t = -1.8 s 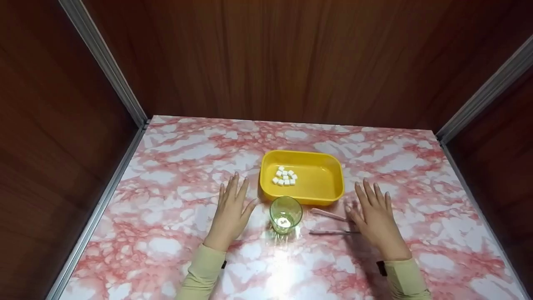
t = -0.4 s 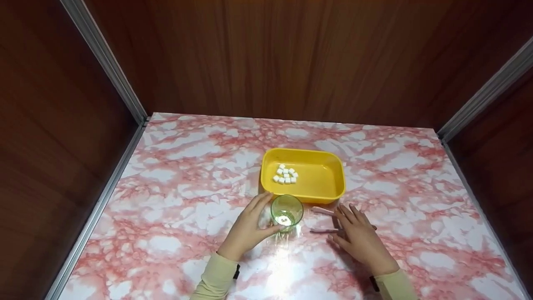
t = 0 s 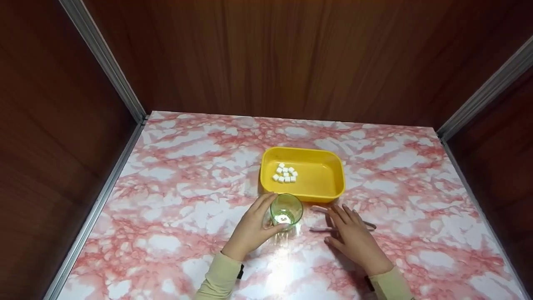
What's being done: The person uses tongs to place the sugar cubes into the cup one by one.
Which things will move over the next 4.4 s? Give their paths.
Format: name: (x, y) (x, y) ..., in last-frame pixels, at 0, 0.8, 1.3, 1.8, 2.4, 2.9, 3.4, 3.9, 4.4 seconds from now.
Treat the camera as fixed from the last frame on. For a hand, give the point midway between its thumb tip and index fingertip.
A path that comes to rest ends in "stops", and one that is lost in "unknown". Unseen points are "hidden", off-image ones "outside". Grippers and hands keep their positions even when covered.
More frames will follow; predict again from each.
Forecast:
right hand: (330, 221) (326, 217) (326, 215) (327, 214) (325, 213) (329, 214) (334, 216) (339, 218) (343, 214)

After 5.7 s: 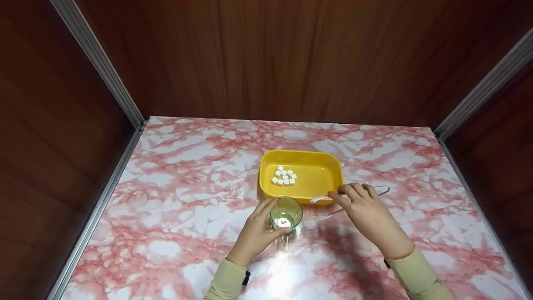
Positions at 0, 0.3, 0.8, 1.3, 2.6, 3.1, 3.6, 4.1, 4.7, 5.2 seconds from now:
pink plastic tongs: (343, 202) (340, 197) (338, 186) (335, 179) (326, 176) (322, 174) (319, 177) stops
right hand: (342, 198) (339, 193) (337, 183) (334, 174) (321, 175) (317, 172) (315, 171) stops

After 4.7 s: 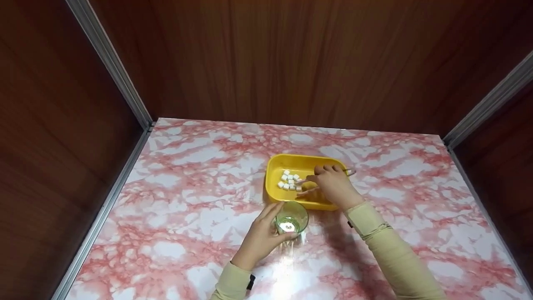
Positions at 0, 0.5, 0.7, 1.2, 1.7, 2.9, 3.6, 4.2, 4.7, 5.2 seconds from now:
pink plastic tongs: (322, 182) (323, 183) (322, 182) (322, 182) (322, 183) (323, 185) (328, 183) (332, 180) stops
right hand: (316, 181) (319, 178) (318, 180) (309, 188) (312, 187) (316, 186) (321, 183) (329, 177) (330, 178) (330, 182)

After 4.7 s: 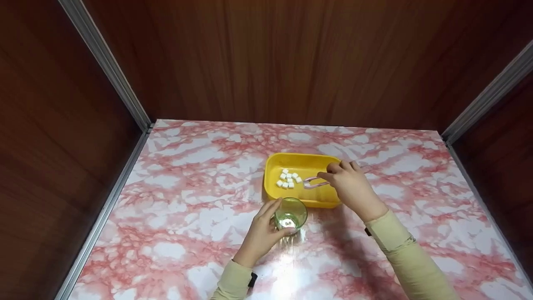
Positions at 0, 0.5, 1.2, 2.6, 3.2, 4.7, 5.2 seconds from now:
pink plastic tongs: (332, 178) (331, 181) (323, 195) (324, 198) (327, 186) (327, 175) (324, 173)
white sugar cube: (306, 184) (304, 188) (295, 205) (295, 222) stops
right hand: (328, 176) (328, 180) (318, 194) (318, 198) (323, 187) (324, 172) (321, 170)

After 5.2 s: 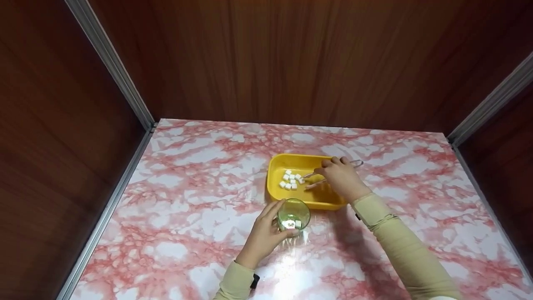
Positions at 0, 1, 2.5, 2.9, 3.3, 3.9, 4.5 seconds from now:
right hand: (325, 172) (311, 169) (322, 176) (323, 177) (323, 178) (326, 179) (329, 177)

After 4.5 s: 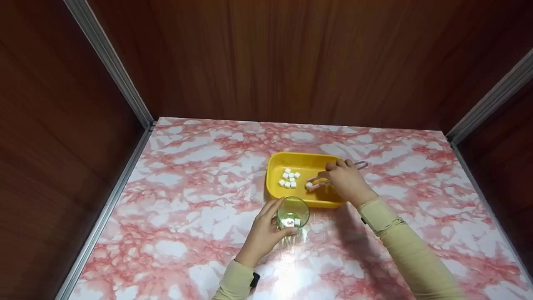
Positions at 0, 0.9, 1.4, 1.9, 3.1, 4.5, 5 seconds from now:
pink plastic tongs: (332, 178) (335, 176) (336, 175) (329, 183) (324, 196) (325, 197) (327, 188)
white sugar cube: (309, 185) (310, 184) (307, 184) (300, 194) (296, 210) (289, 219) (289, 219)
right hand: (329, 176) (332, 174) (331, 173) (325, 183) (318, 199) (319, 199) (322, 188)

